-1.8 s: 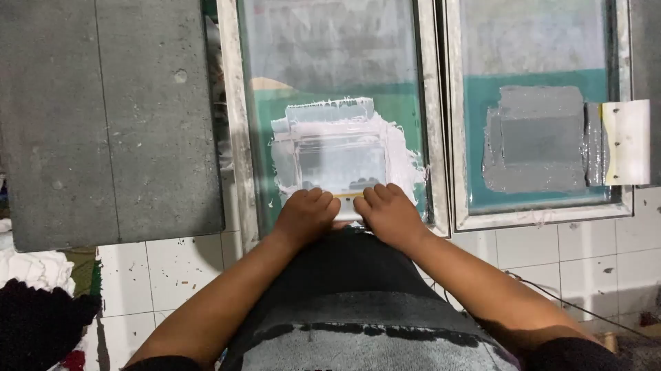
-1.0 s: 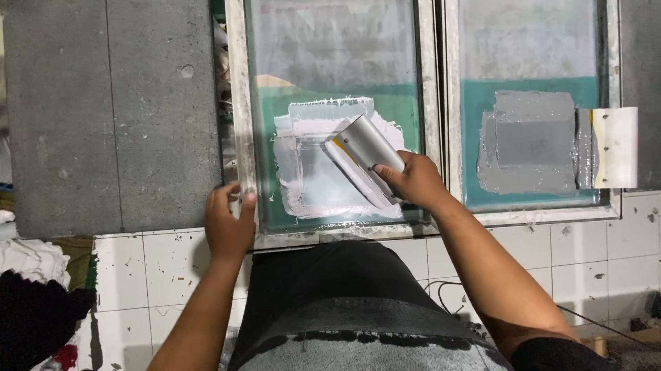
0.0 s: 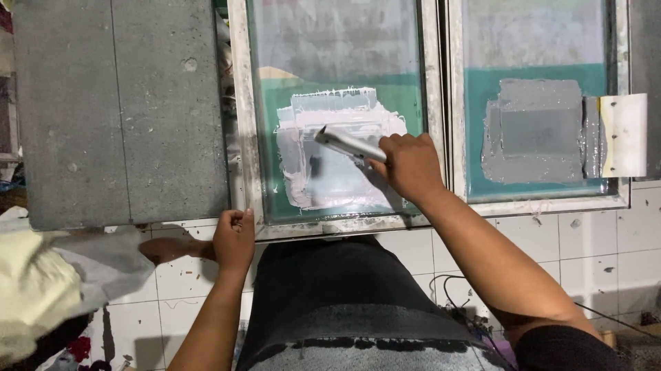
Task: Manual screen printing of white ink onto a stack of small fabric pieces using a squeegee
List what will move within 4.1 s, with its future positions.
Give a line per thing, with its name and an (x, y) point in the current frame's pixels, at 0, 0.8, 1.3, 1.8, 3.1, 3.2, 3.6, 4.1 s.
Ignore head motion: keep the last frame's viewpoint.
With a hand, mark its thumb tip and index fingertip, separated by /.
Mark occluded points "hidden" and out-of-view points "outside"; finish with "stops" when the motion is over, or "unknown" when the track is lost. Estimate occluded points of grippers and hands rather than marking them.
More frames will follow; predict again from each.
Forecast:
aluminium squeegee with yellow blade and white ink: (359, 148) (346, 150) (342, 133) (345, 179) (345, 146) (346, 155) (349, 193) (346, 117)
left hand: (249, 210)/(245, 216) (249, 205)/(239, 212) (315, 143)/(313, 135) (321, 186)/(324, 182) (342, 158)/(327, 151) (342, 167)/(328, 160) (341, 211)/(331, 195) (338, 129)/(324, 115)
right hand: (370, 160)/(387, 158) (355, 160)/(371, 147) (355, 138)/(366, 135) (364, 185)/(366, 182) (352, 158)/(362, 149) (354, 169)/(363, 158) (363, 200)/(367, 194) (363, 119)/(366, 113)

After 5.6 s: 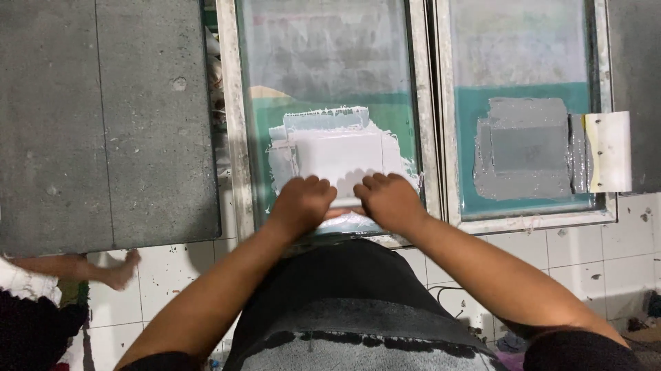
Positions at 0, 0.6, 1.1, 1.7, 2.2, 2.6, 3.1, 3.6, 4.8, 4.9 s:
aluminium squeegee with yellow blade and white ink: (345, 201) (342, 119) (343, 134) (348, 207) (333, 123) (329, 151) (343, 200) (347, 129) (336, 175) (326, 147)
left hand: (346, 213)/(326, 199) (339, 131)/(320, 119) (339, 148)/(320, 133) (348, 220)/(328, 206) (335, 135)/(311, 122) (328, 167)/(312, 154) (343, 210)/(322, 201) (347, 137)/(327, 125) (331, 188)/(314, 170) (324, 161)/(307, 145)
right hand: (358, 212)/(365, 197) (346, 137)/(362, 121) (350, 154)/(361, 134) (359, 218)/(364, 204) (343, 141)/(354, 124) (341, 162)/(348, 151) (354, 210)/(360, 196) (364, 140)/(365, 125) (347, 184)/(354, 170) (340, 153)/(346, 143)

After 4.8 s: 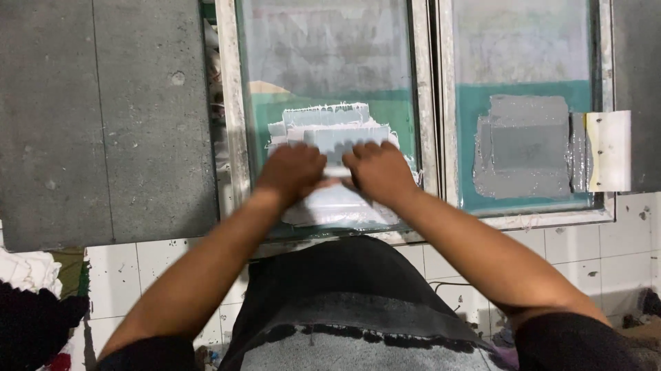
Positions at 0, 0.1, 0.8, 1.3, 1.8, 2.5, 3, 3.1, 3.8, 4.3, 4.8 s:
aluminium squeegee with yellow blade and white ink: (336, 171) (327, 143) (326, 205) (356, 142) (355, 159) (337, 164) (323, 176) (324, 197) (361, 136) (362, 198) (370, 158)
left hand: (331, 185)/(314, 166) (324, 157)/(307, 141) (319, 221)/(312, 211) (354, 150)/(336, 135) (345, 173)/(338, 160) (328, 177)/(319, 162) (317, 189)/(308, 179) (318, 207)/(308, 205) (363, 145)/(346, 133) (361, 214)/(345, 200) (358, 168)/(351, 153)
right hand: (347, 180)/(354, 167) (340, 150)/(346, 140) (338, 205)/(346, 207) (368, 149)/(373, 135) (364, 164)/(372, 160) (346, 173)/(355, 157) (331, 180)/(340, 174) (335, 198)/(341, 195) (370, 137)/(377, 131) (368, 211)/(376, 198) (379, 168)/(383, 152)

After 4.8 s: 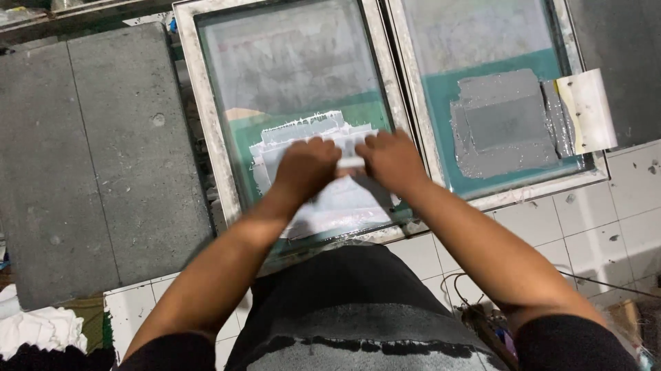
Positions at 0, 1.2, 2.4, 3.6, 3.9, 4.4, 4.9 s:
aluminium squeegee with yellow blade and white ink: (350, 161) (325, 144) (297, 177) (340, 146) (351, 201) (304, 152) (314, 216)
left hand: (341, 173)/(331, 160) (329, 153)/(306, 140) (295, 189)/(279, 183) (337, 157)/(323, 145) (350, 218)/(335, 206) (290, 162)/(285, 154) (320, 232)/(298, 226)
right hand: (362, 169)/(362, 153) (339, 149)/(342, 136) (311, 174)/(311, 164) (351, 155)/(354, 141) (359, 210)/(365, 202) (314, 150)/(317, 142) (328, 218)/(331, 213)

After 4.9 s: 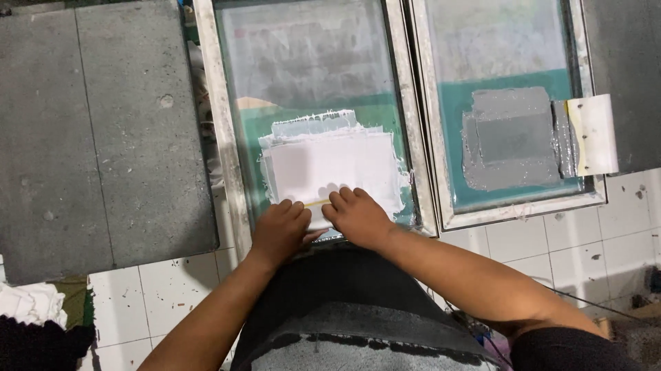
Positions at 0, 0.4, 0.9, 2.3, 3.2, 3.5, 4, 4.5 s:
aluminium squeegee with yellow blade and white ink: (318, 214) (321, 153) (358, 213) (309, 164) (335, 179) (344, 208) (311, 173) (322, 195)
left hand: (323, 231)/(301, 222) (319, 170)/(303, 157) (361, 230)/(345, 215) (305, 179)/(294, 173) (334, 201)/(320, 187) (342, 222)/(327, 211) (306, 190)/(298, 184) (314, 211)/(303, 200)
right hand: (331, 217)/(336, 213) (336, 162)/(336, 146) (372, 214)/(374, 214) (319, 170)/(323, 164) (346, 195)/(346, 181) (357, 211)/(360, 207) (322, 186)/(321, 174) (339, 202)/(336, 190)

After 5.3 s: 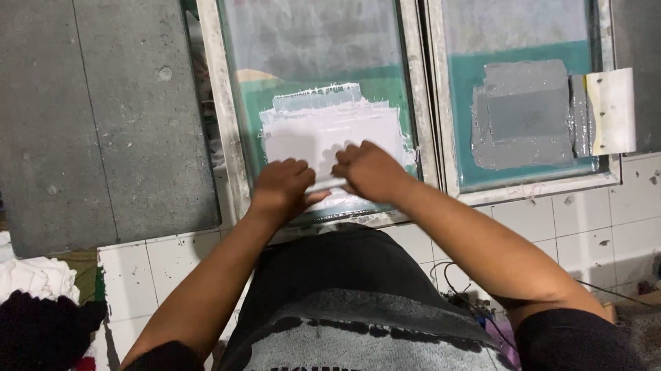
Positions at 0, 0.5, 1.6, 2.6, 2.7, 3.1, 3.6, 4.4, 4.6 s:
aluminium squeegee with yellow blade and white ink: (325, 182) (353, 180) (333, 201) (333, 198) (332, 180) (327, 155) (329, 149) (323, 99) (326, 98)
left hand: (327, 193)/(306, 184) (354, 200)/(338, 187) (337, 223)/(316, 209) (337, 216)/(312, 205) (335, 197)/(310, 189) (315, 179)/(311, 163) (328, 161)/(308, 151) (317, 111)/(304, 94) (324, 111)/(309, 92)
right hand: (344, 186)/(341, 176) (367, 192)/(369, 185) (350, 206)/(354, 203) (352, 201)/(350, 191) (350, 187)/(351, 175) (341, 170)/(343, 161) (349, 156)/(351, 145) (339, 111)/(344, 100) (335, 110)/(340, 96)

